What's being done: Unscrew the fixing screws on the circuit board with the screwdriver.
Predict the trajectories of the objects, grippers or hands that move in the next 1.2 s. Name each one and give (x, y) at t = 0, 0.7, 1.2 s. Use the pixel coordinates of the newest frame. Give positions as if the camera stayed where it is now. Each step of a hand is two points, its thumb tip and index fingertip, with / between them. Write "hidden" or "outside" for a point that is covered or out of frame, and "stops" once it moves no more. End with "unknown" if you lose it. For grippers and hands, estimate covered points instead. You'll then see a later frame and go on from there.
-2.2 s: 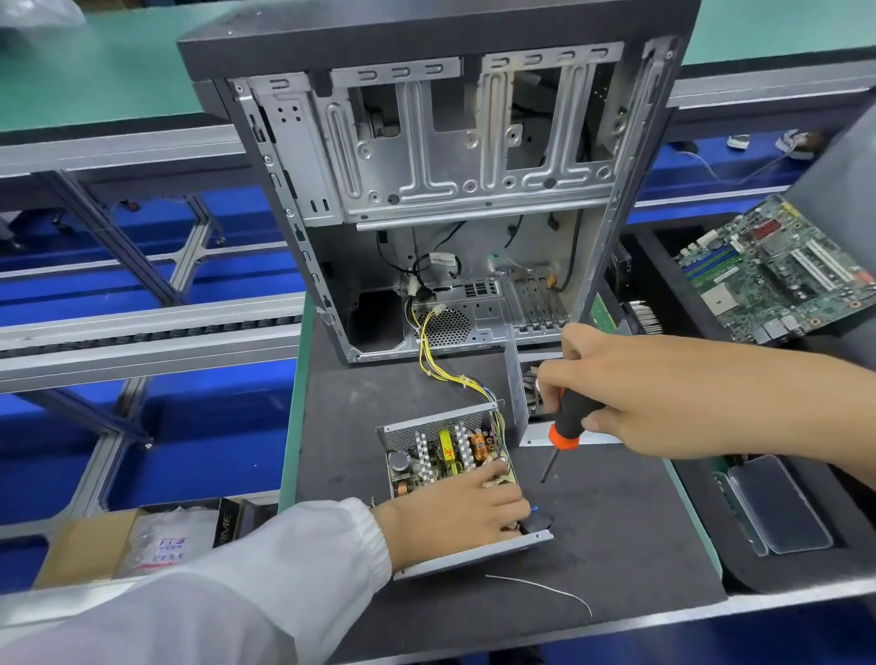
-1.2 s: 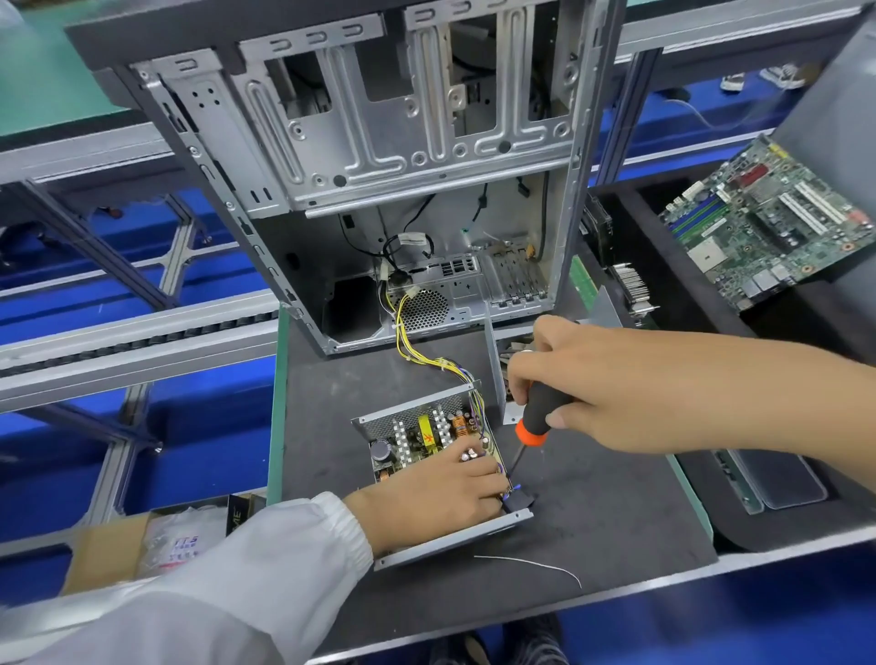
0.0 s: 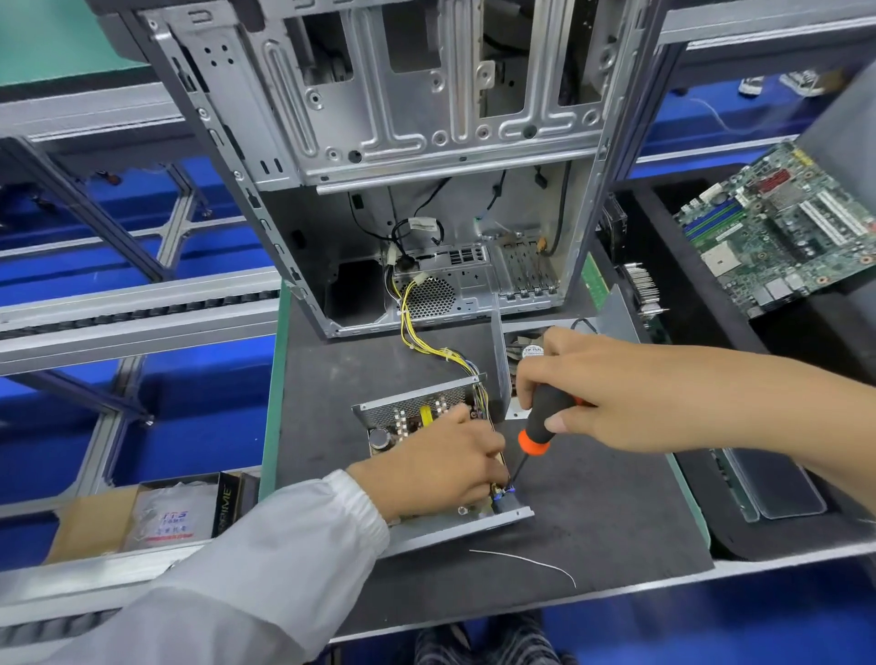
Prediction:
left hand: (495, 475)/(503, 478) (486, 481)/(485, 490) (488, 480)/(490, 491)

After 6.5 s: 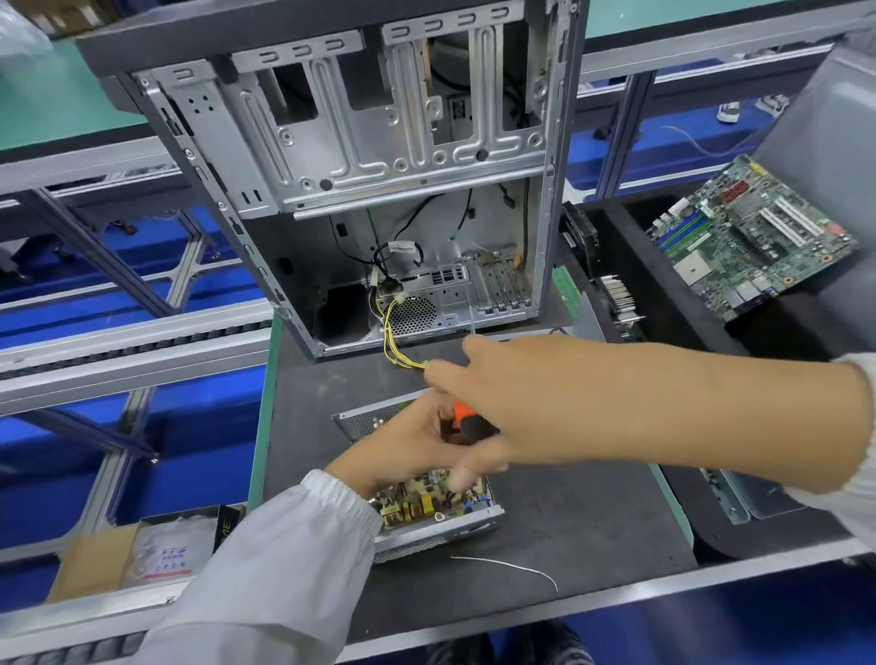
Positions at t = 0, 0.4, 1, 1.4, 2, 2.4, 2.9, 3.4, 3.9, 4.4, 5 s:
orange and black screwdriver: hidden (478, 419) (457, 408) (445, 402) (474, 417) (460, 407) (488, 394) (426, 315) (301, 358) (286, 400) (294, 487)
left hand: (503, 459)/(496, 441) (502, 466)/(514, 433) (508, 457)/(511, 426) (502, 456)/(511, 444) (512, 451)/(509, 415) (508, 456)/(514, 422) (464, 432)/(471, 407) (426, 419)/(432, 442) (285, 437)/(291, 469) (306, 452)/(321, 461) (349, 529)/(354, 515)

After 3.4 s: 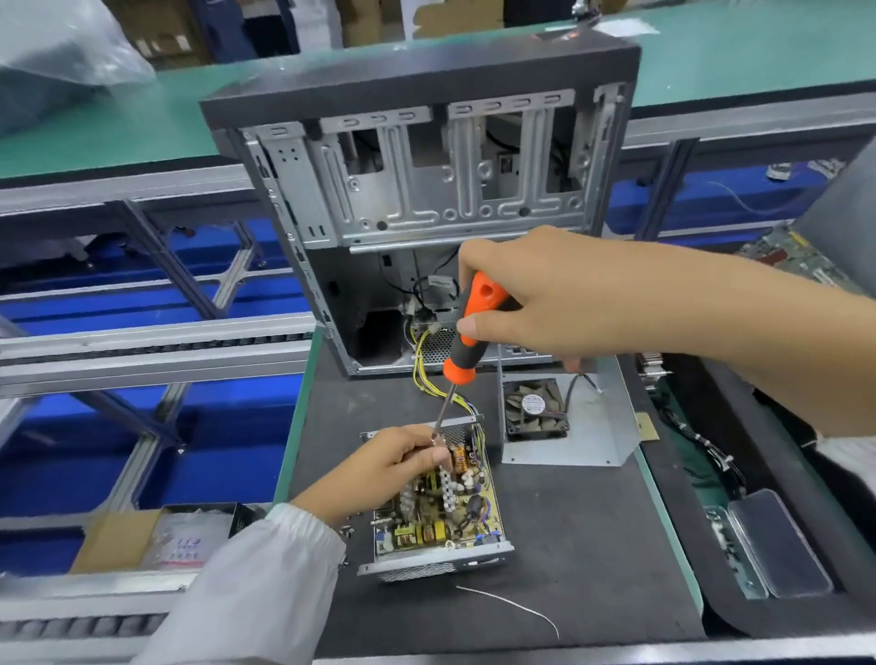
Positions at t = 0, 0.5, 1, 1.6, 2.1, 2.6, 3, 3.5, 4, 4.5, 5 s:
orange and black screwdriver: (464, 359) (351, 383) (328, 417) (326, 496) (321, 504) (317, 504) (325, 523) (331, 500) (344, 489) (355, 482) (327, 486)
left hand: (449, 449)/(452, 472) (317, 448)/(321, 479) (334, 465)/(346, 475) (364, 544)/(370, 531) (376, 546)/(375, 532) (382, 542)/(374, 536) (379, 547)/(366, 539) (359, 521)/(370, 501) (393, 536)/(369, 507) (370, 533)/(379, 471) (362, 529)/(351, 497)
right hand: (453, 316)/(477, 300) (337, 344)/(363, 326) (315, 404)/(333, 383) (319, 486)/(335, 458) (313, 504)/(329, 469) (312, 500)/(326, 470) (311, 530)/(317, 489) (316, 514)/(310, 487) (335, 488)/(336, 454) (336, 488)/(355, 455) (301, 493)/(331, 462)

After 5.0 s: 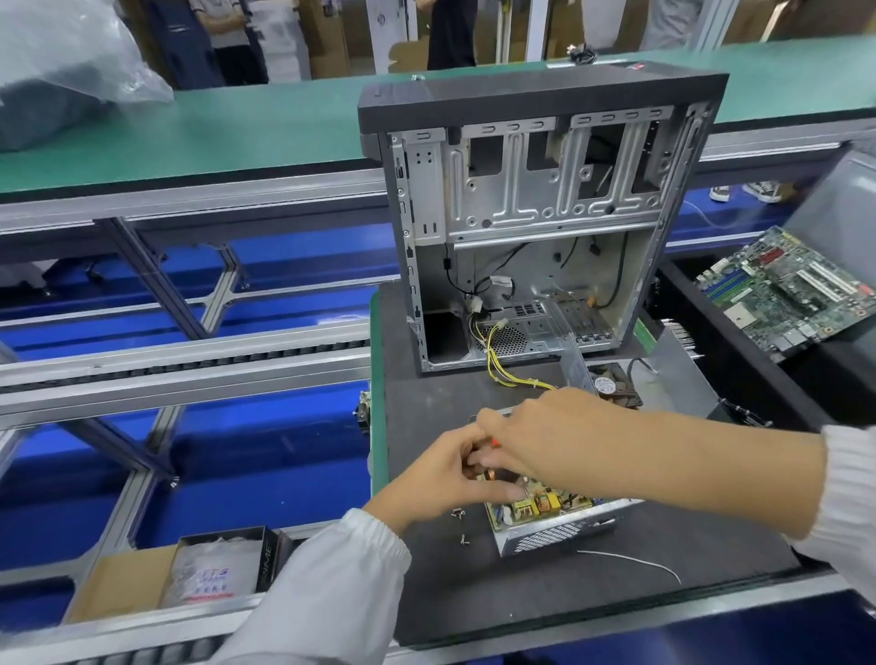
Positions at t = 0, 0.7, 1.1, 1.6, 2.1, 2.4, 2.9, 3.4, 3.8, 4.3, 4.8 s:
orange and black screwdriver: (497, 448) (514, 478) (518, 456) (503, 450) (523, 462) (512, 462) (509, 463) (515, 460) (525, 448) (515, 486) (516, 464)
left hand: (524, 489)/(517, 458) (521, 476)/(533, 462) (541, 488)/(530, 467) (522, 484)/(514, 449) (531, 483)/(501, 456) (525, 483)/(520, 470) (512, 473)/(499, 470) (527, 488)/(520, 467) (532, 496)/(524, 477) (522, 491)/(536, 478) (520, 476)/(511, 480)
right hand: (478, 455)/(491, 429) (532, 459)/(487, 445) (526, 448)/(517, 431) (481, 456)/(499, 429) (488, 449)/(527, 426) (531, 454)/(493, 452) (531, 450)/(491, 443) (516, 467)/(509, 445) (493, 485)/(530, 451) (534, 470)/(486, 449) (532, 455)/(492, 447)

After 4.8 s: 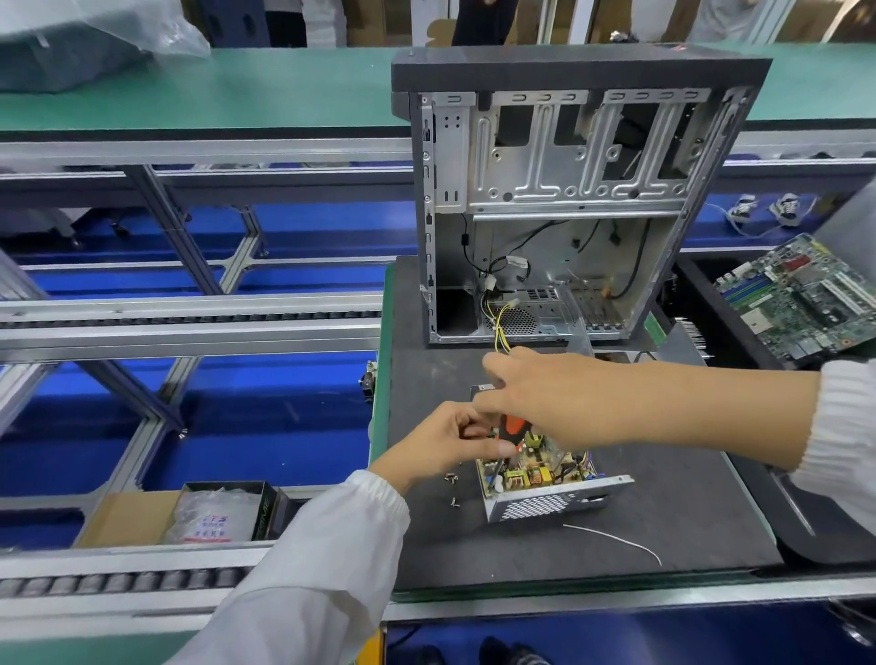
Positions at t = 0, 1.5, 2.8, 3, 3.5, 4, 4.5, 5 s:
orange and black screwdriver: (512, 429) (512, 410) (505, 381) (508, 356) (485, 364) stops
left hand: (515, 443)/(505, 444) (473, 477)/(469, 462) (431, 439)/(459, 444) (441, 436)/(469, 435) (474, 438)/(473, 402) (472, 439)/(466, 404) (474, 438)/(466, 409) (459, 363)/(472, 348)
right hand: (528, 422)/(490, 410) (501, 389)/(529, 373) (495, 362)/(517, 348) (501, 341)/(537, 329) (476, 353)/(502, 344) (474, 353)/(498, 341) (475, 354)/(501, 345) (477, 362)/(485, 348)

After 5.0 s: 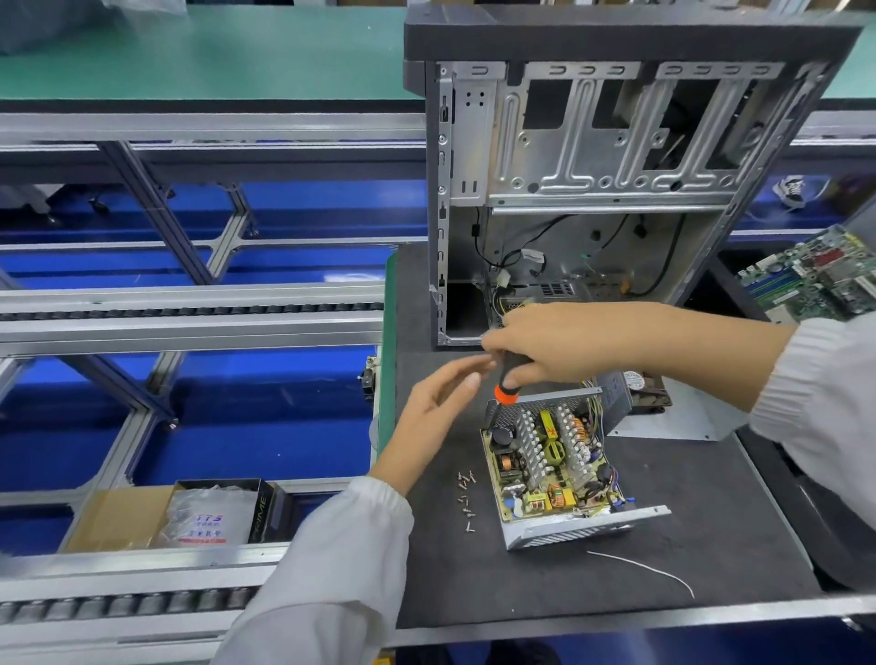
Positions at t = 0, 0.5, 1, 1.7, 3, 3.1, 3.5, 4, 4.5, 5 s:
orange and black screwdriver: (508, 384) (510, 374) (506, 357) (491, 369) (497, 370) (493, 361) (497, 366) (490, 358) (492, 364) (499, 368)
left hand: (477, 379)/(491, 361) (513, 393)/(518, 365) (507, 392)/(517, 372) (514, 393)/(521, 376) (529, 397)/(537, 366) (532, 395)/(534, 373) (532, 395)/(525, 366) (528, 400)/(527, 377) (529, 405)/(535, 379) (452, 424)/(456, 399)
right hand: (500, 382)/(507, 363) (483, 347)/(527, 340) (480, 375)/(518, 345) (506, 368)/(484, 352) (522, 371)/(485, 351) (497, 387)/(480, 342) (506, 396)/(467, 350) (474, 380)/(486, 334) (486, 367)/(504, 361) (505, 347)/(497, 341)

